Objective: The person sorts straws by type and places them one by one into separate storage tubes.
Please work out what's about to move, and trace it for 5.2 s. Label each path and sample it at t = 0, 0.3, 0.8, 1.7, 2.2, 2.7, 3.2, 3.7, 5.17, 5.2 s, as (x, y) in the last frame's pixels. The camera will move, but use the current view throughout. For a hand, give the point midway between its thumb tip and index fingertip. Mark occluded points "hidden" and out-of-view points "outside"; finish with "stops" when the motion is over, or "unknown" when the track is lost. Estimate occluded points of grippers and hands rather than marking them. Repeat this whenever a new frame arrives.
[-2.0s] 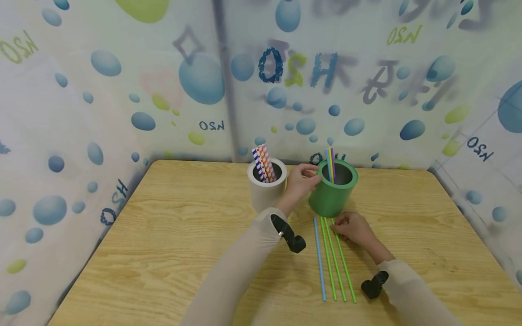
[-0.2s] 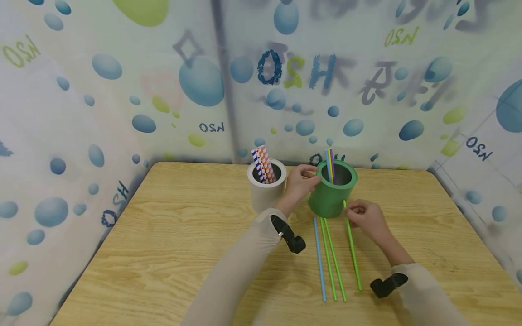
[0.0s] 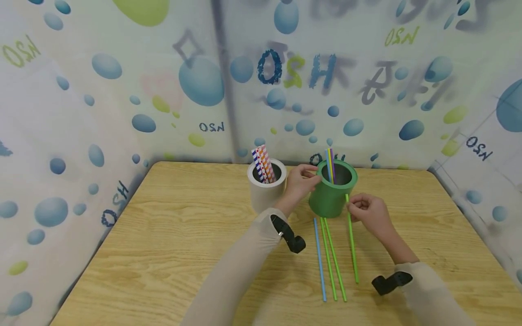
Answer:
green plastic straw: (352, 238) (351, 228) (351, 201) (350, 138) (345, 159) (340, 168) (337, 168) stops
right hand: (344, 205) (344, 193) (345, 160) (349, 105) (341, 128) (337, 149) (333, 157) (332, 156) (342, 206) (341, 208)

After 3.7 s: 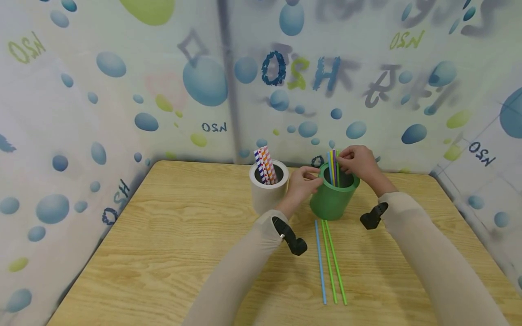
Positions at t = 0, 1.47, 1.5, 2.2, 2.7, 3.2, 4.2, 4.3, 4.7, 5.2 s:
green plastic straw: (336, 261) (336, 261) (336, 261) (336, 261) (336, 261) (342, 261) (347, 255) (348, 252) (350, 238) (356, 203)
right hand: (334, 159) (344, 208) (343, 210) (327, 231) (325, 232) (325, 231) (331, 226) (333, 223) (339, 208) (347, 172)

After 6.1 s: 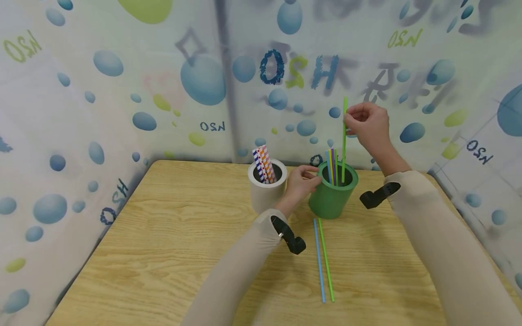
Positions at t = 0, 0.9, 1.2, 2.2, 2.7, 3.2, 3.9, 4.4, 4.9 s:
green plastic straw: (344, 143) (340, 169) stops
right hand: (341, 116) (338, 155) (337, 159) (344, 170) (350, 189) (333, 223) (318, 232) stops

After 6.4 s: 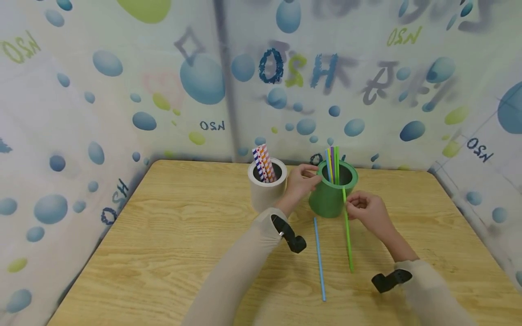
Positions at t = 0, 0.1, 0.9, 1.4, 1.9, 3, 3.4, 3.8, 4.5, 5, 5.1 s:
green plastic straw: (347, 231) (349, 225) (355, 169) (356, 141) (348, 155) (341, 168) stops
right hand: (341, 204) (343, 199) (353, 144) (355, 119) (347, 131) (340, 161) (338, 161) (340, 161) (352, 185) (334, 218) (330, 223)

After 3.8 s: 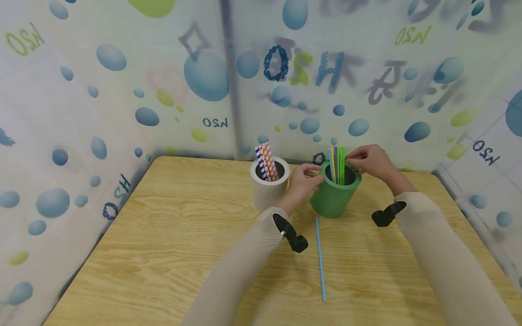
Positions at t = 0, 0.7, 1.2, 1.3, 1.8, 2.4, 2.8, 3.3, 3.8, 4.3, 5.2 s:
blue plastic straw: (321, 258) (321, 258) (321, 258) (321, 258) (321, 258) (320, 259) (325, 259) (330, 260) (334, 261) (335, 255) (347, 207)
right hand: (344, 161) (355, 186) (336, 218) (332, 223) (317, 228) (313, 226) (314, 228) (315, 229) (318, 230) (322, 222) (345, 175)

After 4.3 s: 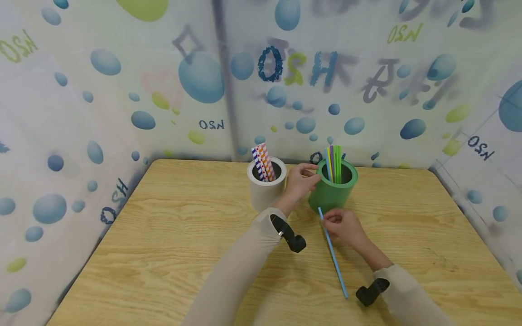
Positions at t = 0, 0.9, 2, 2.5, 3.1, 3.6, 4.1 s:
blue plastic straw: (333, 254) (344, 205) (352, 140) (347, 158) (344, 165) (340, 166) (338, 166)
right hand: (319, 221) (341, 173) (352, 114) (345, 136) (342, 152) (338, 157) (336, 159)

